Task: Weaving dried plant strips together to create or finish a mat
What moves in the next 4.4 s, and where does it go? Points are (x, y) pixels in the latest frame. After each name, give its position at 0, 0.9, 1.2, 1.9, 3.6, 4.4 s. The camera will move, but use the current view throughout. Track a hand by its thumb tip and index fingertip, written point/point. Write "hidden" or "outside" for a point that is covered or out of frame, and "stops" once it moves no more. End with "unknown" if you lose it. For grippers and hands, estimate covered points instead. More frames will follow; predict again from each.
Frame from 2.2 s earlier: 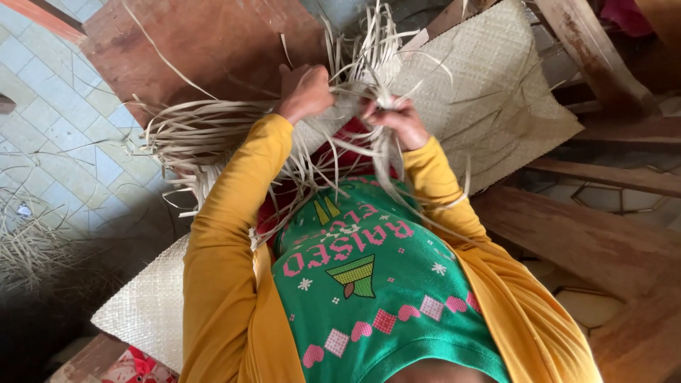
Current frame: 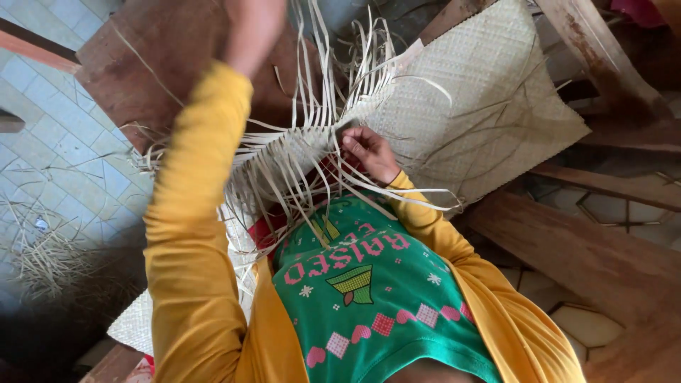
partly woven mat with loose strips: (293, 154) (305, 151) (311, 148) (291, 167) (274, 168) (291, 158)
right hand: (345, 140)/(344, 137) (337, 144)/(342, 142) (342, 129)/(347, 120) (345, 131)/(347, 128) (348, 120)/(344, 125) (341, 114)/(335, 107)

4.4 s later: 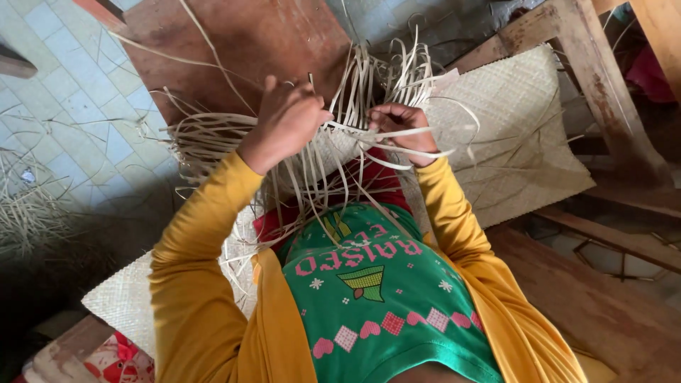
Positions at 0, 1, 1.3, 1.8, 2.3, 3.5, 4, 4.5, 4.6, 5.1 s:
left hand: (330, 114)/(317, 112) (317, 118)/(316, 120) (316, 113)/(313, 117) (313, 120)/(314, 121) (313, 113)/(313, 119) (324, 116)/(317, 123) (325, 120)/(317, 131) (323, 116)/(322, 125) (324, 116)/(322, 126) (327, 113)/(327, 123)
right hand: (375, 118)/(370, 110) (362, 45)/(356, 70) outside (355, 84)/(349, 83) (322, 108)/(325, 100) (342, 122)/(329, 130) (339, 119)/(336, 126) (351, 106)/(345, 112) (346, 109)/(343, 113) (343, 125)/(342, 122)

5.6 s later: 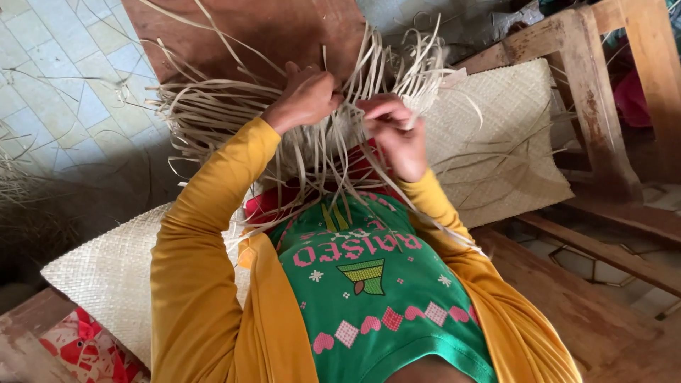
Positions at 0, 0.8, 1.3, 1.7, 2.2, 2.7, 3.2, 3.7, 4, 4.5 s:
partly woven mat with loose strips: (314, 138) (320, 136) (325, 132) (327, 132) (324, 131) (324, 133) (327, 132) (325, 133) stops
left hand: (339, 99)/(328, 107) (349, 97)/(335, 109) (348, 101)/(337, 109) (347, 101)/(332, 109) (346, 98)/(334, 106) (355, 101)/(344, 112) (345, 107)/(333, 110) (346, 103)/(334, 110) (352, 103)/(337, 106) (354, 100)/(340, 102)
right hand: (366, 126)/(368, 118) (360, 113)/(354, 113) (366, 102)/(361, 99) (365, 106)/(367, 106) (380, 115)/(380, 102) (360, 120)/(355, 120) (428, 78)/(428, 68) (370, 103)/(372, 101) (354, 124)/(353, 120) (368, 119)/(361, 120)

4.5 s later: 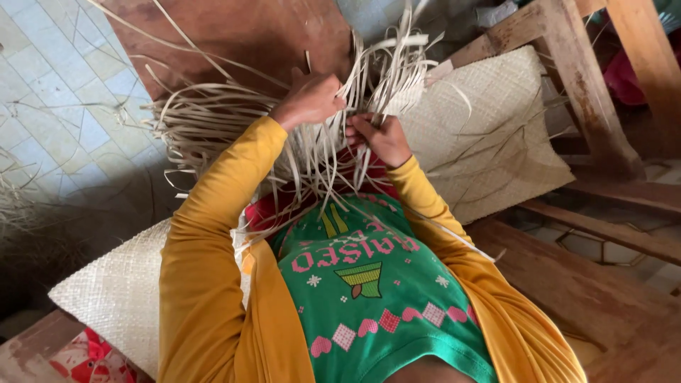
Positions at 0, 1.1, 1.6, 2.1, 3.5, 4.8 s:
left hand: (341, 103)/(328, 107) (340, 109)/(324, 111) (341, 107)/(329, 104) (345, 109)/(331, 108) (341, 106)/(332, 106) (351, 114)/(344, 105)
right hand: (356, 121)/(349, 122) (358, 103)/(362, 100) (346, 126)/(350, 121) (356, 125)/(348, 128) (352, 131)/(349, 126) (344, 128)/(346, 123)

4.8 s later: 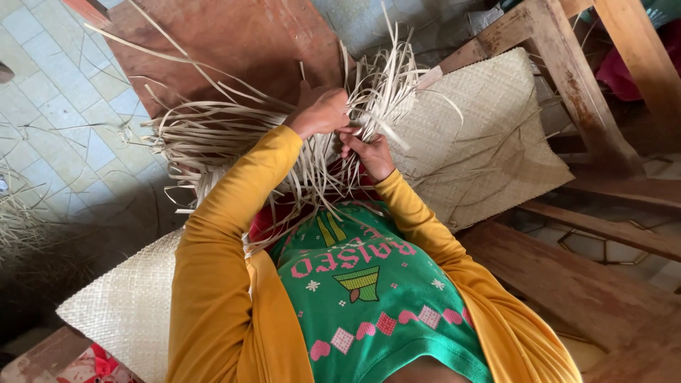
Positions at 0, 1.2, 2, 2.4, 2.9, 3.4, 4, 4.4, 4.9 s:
partly woven mat with loose strips: (311, 147) (315, 146) (313, 147) (312, 144) (315, 139) (314, 141) (305, 140) (305, 147) (294, 149)
left hand: (345, 120)/(338, 111) (347, 125)/(335, 120) (344, 112)/(336, 114) (343, 118)/(337, 111) (347, 115)/(335, 109) (337, 104)/(330, 105) (341, 106)/(331, 108) (344, 110)/(334, 113) (355, 52)/(348, 58)
right hand: (339, 135)/(341, 130) (373, 102)/(372, 97) (356, 127)/(355, 121) (352, 133)/(354, 128) (541, 173)/(473, 96) (546, 147)/(539, 165) (358, 155)/(355, 150) (499, 146)/(485, 149) (325, 150)/(325, 142)

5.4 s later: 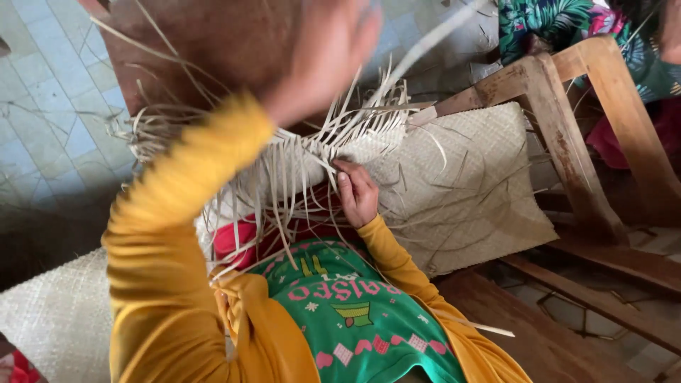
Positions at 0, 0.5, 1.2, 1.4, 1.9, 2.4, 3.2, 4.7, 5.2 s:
partly woven mat with loose strips: (293, 168) (301, 167) (300, 160) (296, 169) (289, 172) (285, 173) (278, 171) (298, 168) (295, 166)
left hand: (375, 34)/(373, 14) (349, 123)/(345, 127) (341, 125)/(345, 121) (363, 119)/(363, 120) outside (100, 97)/(100, 77) (106, 197)/(97, 174) (355, 155)/(348, 153) (154, 86)/(124, 96)
right hand: (344, 173)/(335, 161) (324, 178)/(322, 173) (333, 181)/(332, 174) (378, 155)/(370, 147) (354, 150)/(356, 149) (359, 163)/(358, 158) (355, 163)/(353, 158) (360, 150)/(361, 151) (358, 152)/(357, 149)

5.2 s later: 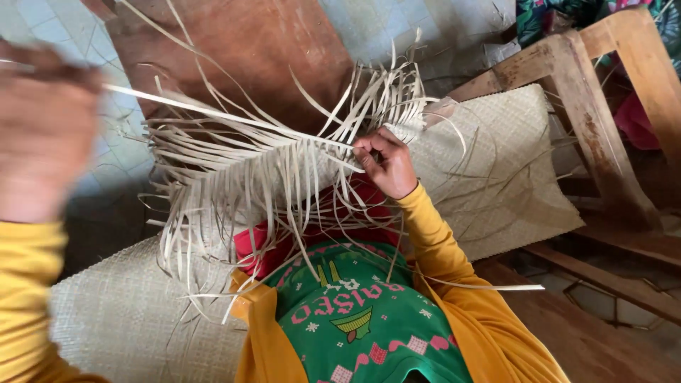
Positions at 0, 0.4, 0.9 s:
left hand: (143, 96)/(114, 109) (135, 69)/(159, 81) (307, 117)/(297, 134)
right hand: (357, 152)/(356, 149) (358, 138)/(356, 123) (345, 131)/(339, 123)

